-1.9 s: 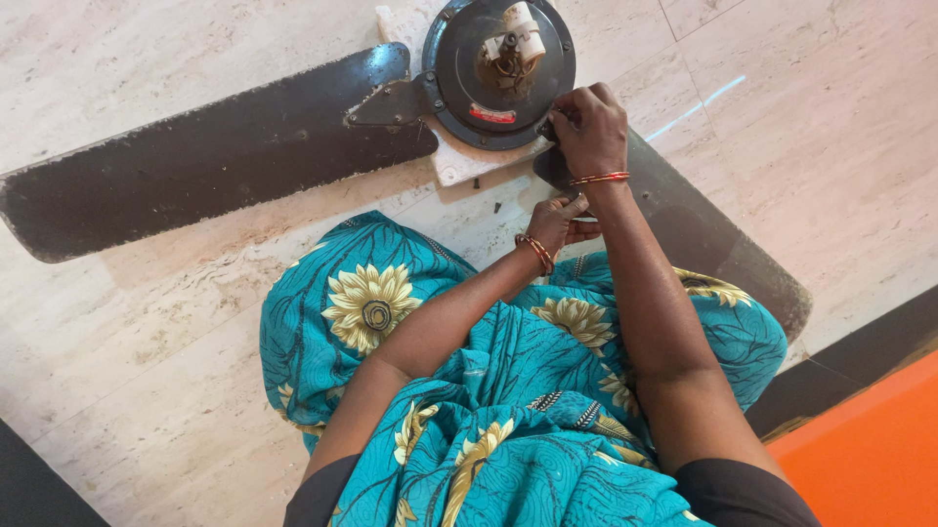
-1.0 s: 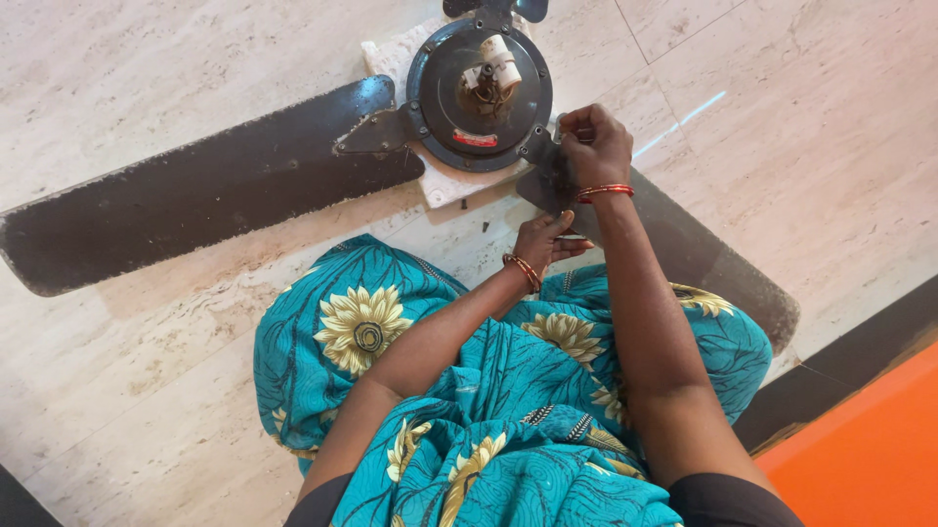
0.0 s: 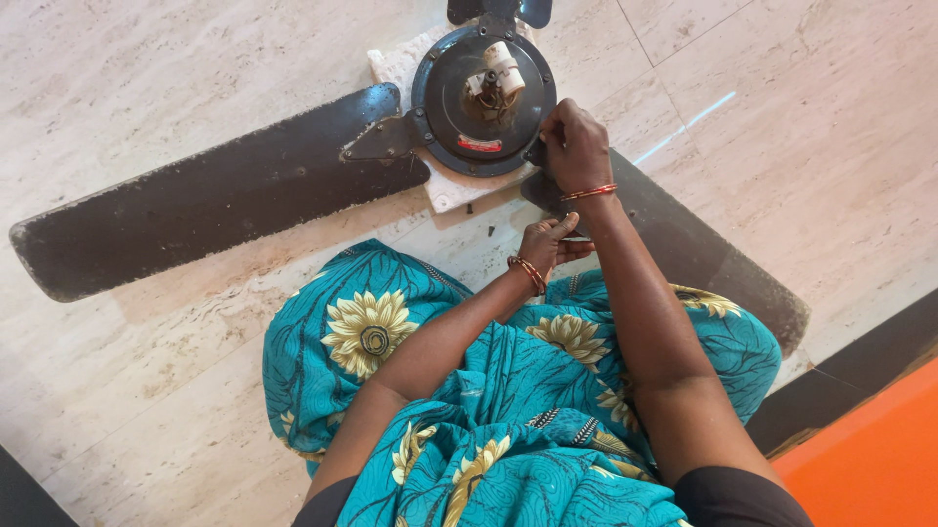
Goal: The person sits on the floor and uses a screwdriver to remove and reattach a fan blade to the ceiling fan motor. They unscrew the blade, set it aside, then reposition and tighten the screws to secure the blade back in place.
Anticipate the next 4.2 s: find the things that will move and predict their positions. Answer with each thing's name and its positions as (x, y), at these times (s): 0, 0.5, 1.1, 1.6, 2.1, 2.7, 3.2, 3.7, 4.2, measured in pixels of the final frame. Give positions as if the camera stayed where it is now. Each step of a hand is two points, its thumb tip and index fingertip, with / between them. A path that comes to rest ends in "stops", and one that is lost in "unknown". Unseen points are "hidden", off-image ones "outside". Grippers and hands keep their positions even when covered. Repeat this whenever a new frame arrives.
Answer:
right hand: (550, 130)/(553, 124) (548, 128)/(547, 125) (548, 134)/(549, 131) (542, 128)/(548, 125) (548, 133)/(543, 128) (541, 135)/(548, 130) (545, 136)/(551, 131) (539, 136)/(551, 131) (539, 146)/(550, 132)

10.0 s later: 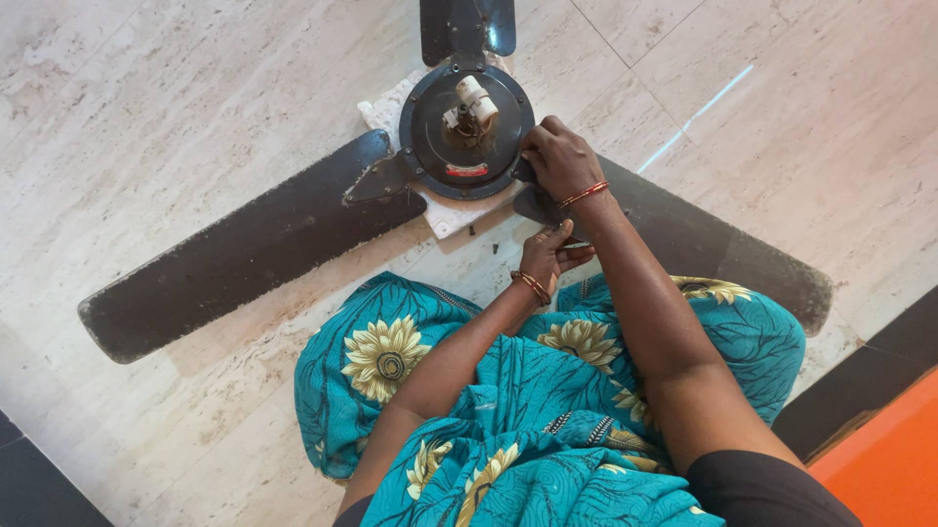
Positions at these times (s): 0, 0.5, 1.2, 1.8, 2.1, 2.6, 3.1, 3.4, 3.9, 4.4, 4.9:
dark brown fan blade: (683, 240) (683, 241) (680, 242) (663, 222) (663, 222) (663, 222) (666, 220) (660, 215) (660, 215) (656, 215) (664, 215)
small dark screw: (495, 247) (495, 247) (495, 247) (495, 247) (499, 229) (506, 196) (513, 159) (506, 165) (500, 167) hidden hidden
left hand: (568, 221)/(573, 233) (567, 222)/(574, 230) (568, 219)/(578, 226) (450, 202)/(456, 191) (419, 236)/(429, 223) (480, 212)/(491, 207) (499, 201)/(511, 198) (498, 204)/(511, 200) (498, 205)/(511, 199) (502, 207)/(518, 207) (535, 207)/(550, 215)
right hand: (526, 153)/(531, 146) (527, 151)/(535, 146) (529, 156)/(533, 148) (528, 214)/(527, 208) (514, 259)/(492, 245) (515, 247)/(508, 244) (523, 157)/(519, 146) (515, 161)/(512, 151) (514, 160)/(509, 149) (508, 172)/(497, 164) (513, 172)/(502, 165)

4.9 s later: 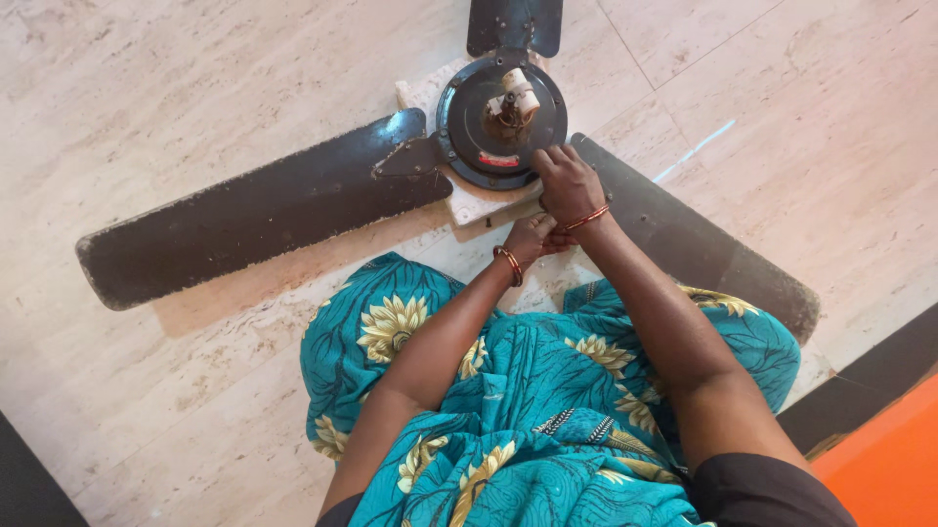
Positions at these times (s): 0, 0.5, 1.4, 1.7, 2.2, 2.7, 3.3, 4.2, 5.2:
dark brown fan blade: (679, 239) (677, 244) (680, 244) (681, 243) (679, 244) (676, 246) (677, 248) (686, 255) (686, 256)
right hand: (550, 176)/(541, 167) (545, 164)/(543, 160) (539, 163)/(548, 157) (542, 165)/(543, 161) (546, 168)/(539, 164) (547, 175)/(539, 168) (546, 169)/(546, 164) (563, 167)/(570, 160) (558, 170)/(560, 165)

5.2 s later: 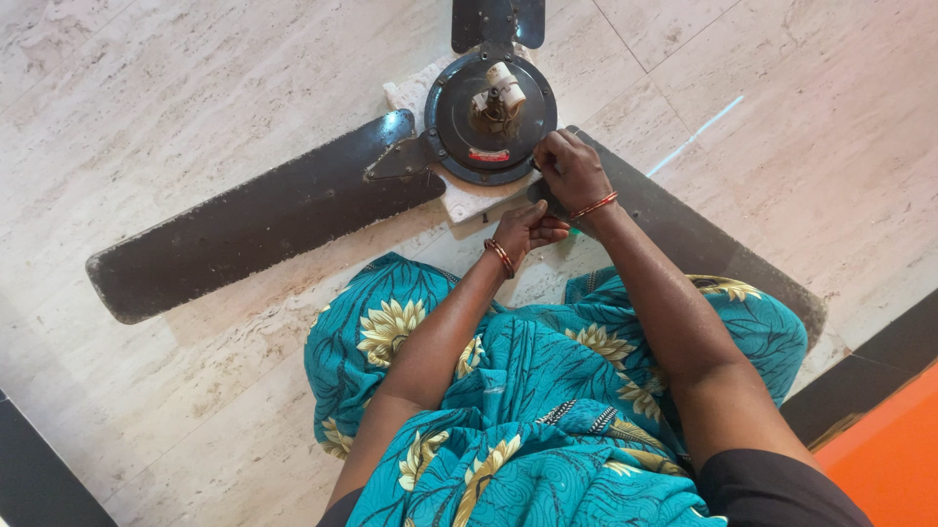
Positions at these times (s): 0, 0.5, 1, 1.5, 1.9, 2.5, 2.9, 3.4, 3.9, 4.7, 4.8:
right hand: (545, 161)/(546, 156) (544, 156)/(546, 152) (543, 157)/(547, 153) (538, 164)/(540, 162) (533, 163)/(537, 161) stops

